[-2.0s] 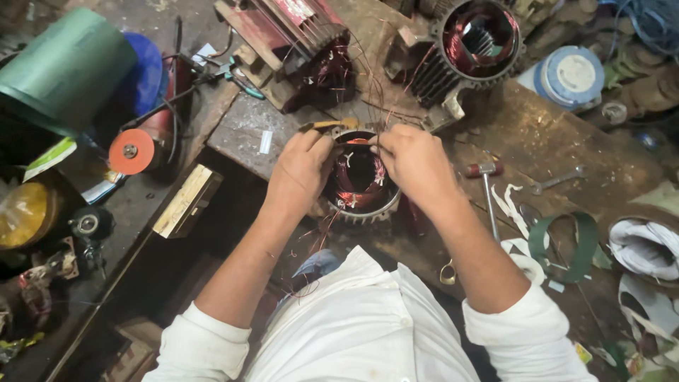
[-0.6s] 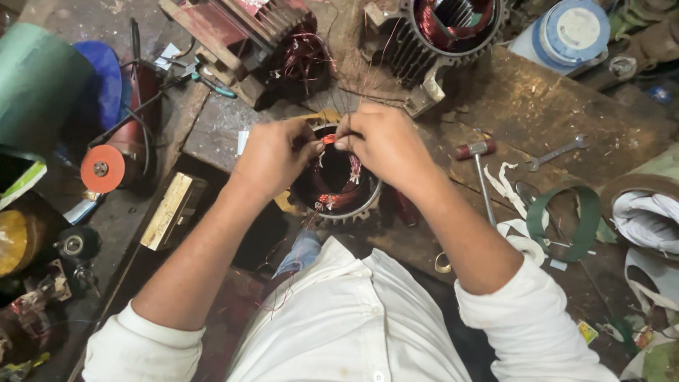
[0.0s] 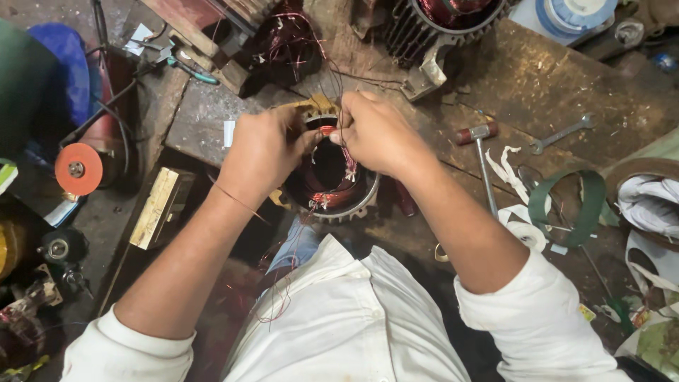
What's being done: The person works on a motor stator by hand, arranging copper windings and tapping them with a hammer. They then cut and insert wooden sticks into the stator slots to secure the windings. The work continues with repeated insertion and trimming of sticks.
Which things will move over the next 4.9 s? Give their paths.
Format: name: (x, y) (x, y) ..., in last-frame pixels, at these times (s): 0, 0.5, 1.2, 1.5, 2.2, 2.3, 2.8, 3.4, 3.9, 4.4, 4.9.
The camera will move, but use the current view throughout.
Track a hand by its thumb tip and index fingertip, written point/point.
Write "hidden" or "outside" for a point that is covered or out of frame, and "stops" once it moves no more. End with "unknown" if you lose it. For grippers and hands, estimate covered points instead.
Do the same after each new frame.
grey finned motor stator with copper windings: (333, 170) (330, 179) (298, 167) (291, 168) (302, 160) (295, 161) (303, 163) (301, 164) (311, 173) (322, 180) (312, 200)
red-tipped hammer with metal handle: (485, 170) (485, 170) (485, 170) (485, 170) (485, 170) (485, 170) (485, 170) (485, 170) (485, 170) (485, 170) (471, 174)
left hand: (317, 136)/(294, 127) (309, 144)/(287, 144) (267, 139)/(253, 130) (245, 153)/(251, 144) (250, 135)/(249, 129) (254, 132)/(243, 122) (262, 127)/(246, 122) (265, 124)/(250, 121) (272, 161)/(265, 152) (286, 168)/(280, 163) (305, 220)/(305, 196)
right hand: (333, 135)/(349, 123) (328, 144)/(347, 133) (313, 140)/(309, 125) (304, 143)/(302, 127) (332, 144)/(332, 134) (318, 142)/(314, 127) (320, 126)/(325, 105) (317, 123)/(323, 97) (342, 147)/(348, 116) (351, 155)/(353, 118) (459, 205)/(481, 187)

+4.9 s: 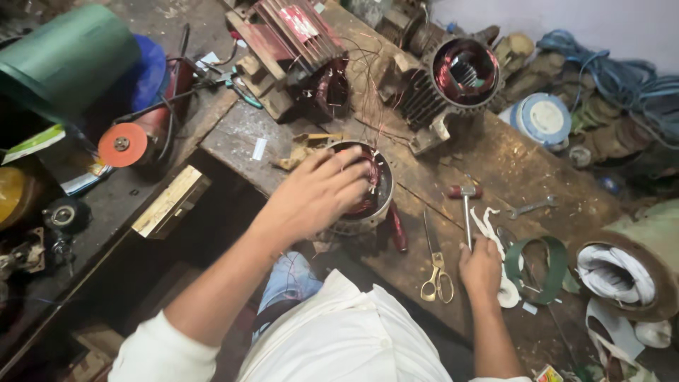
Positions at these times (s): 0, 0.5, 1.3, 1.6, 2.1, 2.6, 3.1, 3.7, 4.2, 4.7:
grey finned motor stator with copper windings: (359, 188) (335, 175) (326, 163) stops
red-tipped hammer with metal handle: (467, 215) (478, 216) (350, 237) (348, 255) (396, 172) (362, 101) (371, 152) (380, 197) (403, 193) (322, 214)
left hand: (353, 200)/(358, 180) (275, 145)/(273, 124) (291, 152)/(298, 131) (288, 151)/(295, 131) (288, 154)/(298, 129) (284, 151)/(293, 126) (287, 152)/(297, 130) (287, 153)/(296, 130) (301, 177)/(302, 130) (297, 171)/(301, 132)
right hand: (458, 234)/(475, 223) (484, 267)/(495, 233) (380, 250)/(408, 254) (395, 241)/(368, 208) (448, 238)/(406, 179) (371, 138)/(360, 103) (410, 142)/(427, 78) (430, 253)/(434, 222) (461, 265)/(433, 208) (370, 240)/(335, 201)

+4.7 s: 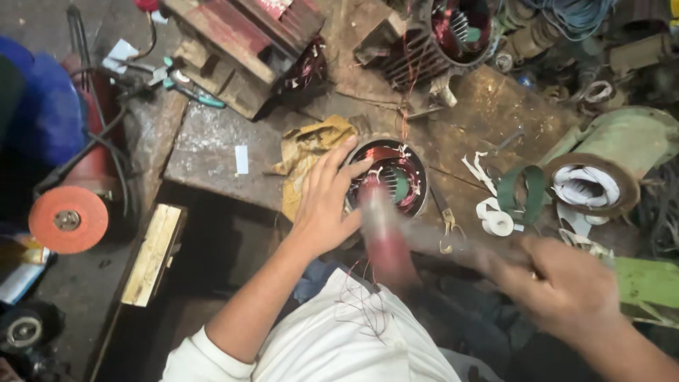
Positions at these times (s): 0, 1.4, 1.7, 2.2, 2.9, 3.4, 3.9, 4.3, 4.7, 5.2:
grey finned motor stator with copper windings: (388, 183) (402, 192) (403, 192) (400, 187) (388, 187) (378, 187) (379, 183) (381, 183) (382, 186) (386, 186)
red-tipped hammer with metal handle: (419, 240) (527, 166) (489, 188) (586, 160) (488, 177) (422, 211) (442, 191) (421, 206) (403, 214) (414, 196)
left hand: (378, 203)/(367, 158) (403, 215)/(393, 170) (404, 212)/(394, 170) (394, 176)/(373, 140) (388, 191)/(372, 139) (372, 193)/(351, 137) (372, 188)/(355, 130) (372, 188)/(355, 131) (376, 188)/(352, 131) (389, 191)/(358, 132)
right hand: (503, 265)/(483, 249) (538, 223)/(532, 180) (524, 245)/(518, 212) (484, 252)/(480, 232) (489, 253)/(492, 217) (478, 273)/(473, 235) (499, 232)/(486, 205) (486, 247)/(478, 217) (448, 269)/(440, 239) (439, 259)/(432, 231)

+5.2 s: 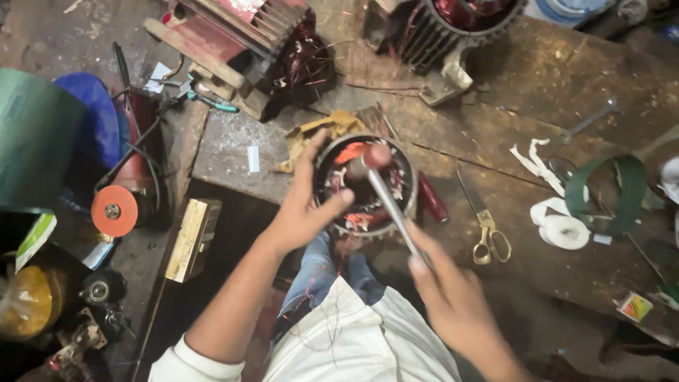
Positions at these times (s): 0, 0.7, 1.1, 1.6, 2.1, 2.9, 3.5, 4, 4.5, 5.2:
grey finned motor stator with copper windings: (364, 186) (365, 187) (369, 188) (369, 188) (364, 198) (372, 196) (372, 188) (355, 197) (343, 177) (334, 185)
red-tipped hammer with metal handle: (385, 198) (416, 203) (544, 226) (538, 217) (530, 219) stops
left hand: (349, 192)/(317, 127) (348, 194)/(321, 138) (335, 107)/(291, 46) (292, 141)/(287, 159) (303, 112)/(374, 120) (391, 269)/(315, 214) (401, 260)/(409, 248) (339, 86)/(296, 68) (242, 242)/(233, 218) (297, 231)/(312, 211)
right hand: (429, 272)/(425, 239) (456, 277)/(452, 239) (539, 284)/(555, 252) (539, 246)/(553, 222) (426, 250)/(438, 206) (397, 99)/(371, 80) (564, 226)/(536, 201) (422, 276)/(422, 259) (294, 207)/(296, 180) (356, 305)/(352, 306)

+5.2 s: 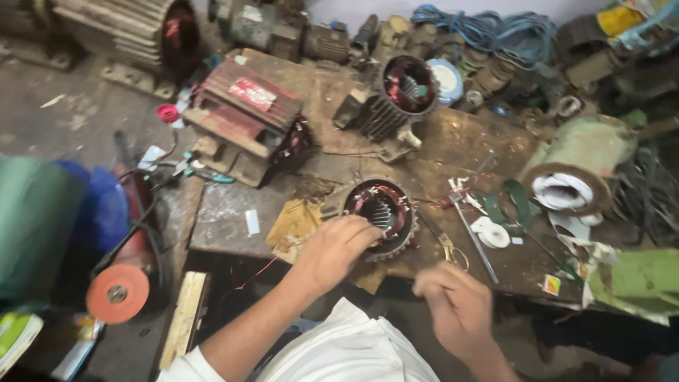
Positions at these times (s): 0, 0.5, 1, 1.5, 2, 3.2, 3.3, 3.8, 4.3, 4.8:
grey finned motor stator with copper windings: (375, 218) (377, 215) (393, 217) (393, 217) (393, 217) (393, 217) (393, 217) (393, 217) (391, 212) (377, 215)
left hand: (368, 250)/(378, 232) (428, 206)/(419, 197) (483, 173)/(471, 196) (474, 183)/(464, 171) (486, 198)/(480, 190) (495, 190)/(485, 194) (508, 189)/(499, 192) (444, 216)/(429, 189) (430, 241)/(419, 211) (397, 153)/(391, 141)
right hand: (433, 283)/(425, 289) (441, 238)/(441, 227) (448, 189)/(457, 181) (467, 187)/(457, 170) (504, 191)/(496, 176) (566, 160)/(573, 150) (493, 187)/(487, 173) (477, 174)/(462, 179) outside/(648, 209) (458, 249)/(452, 242)

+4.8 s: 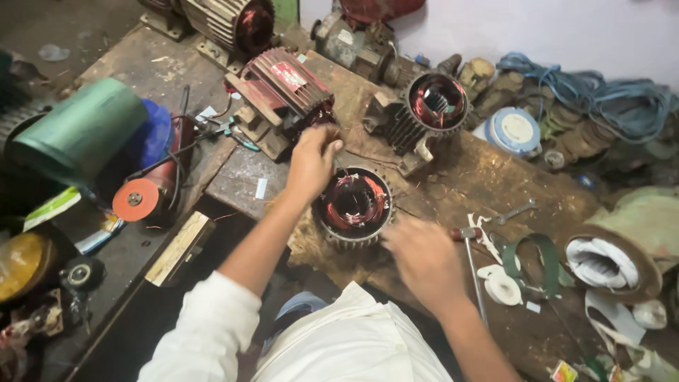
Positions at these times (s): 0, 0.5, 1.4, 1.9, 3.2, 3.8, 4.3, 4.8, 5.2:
grey finned motor stator with copper windings: (353, 207) (353, 207) (348, 208) (347, 205) (349, 206) (320, 213) stops
left hand: (348, 128)/(344, 116) (294, 234)/(293, 218) (304, 190)/(307, 172) (313, 208)/(305, 211) (372, 233)/(368, 222) (333, 262)/(325, 256) unknown
right hand: (395, 248)/(389, 237) (387, 219)/(387, 208) (381, 227)/(385, 220) (333, 185)/(341, 186) (374, 239)/(377, 236) (490, 304)/(497, 298) outside outside outside

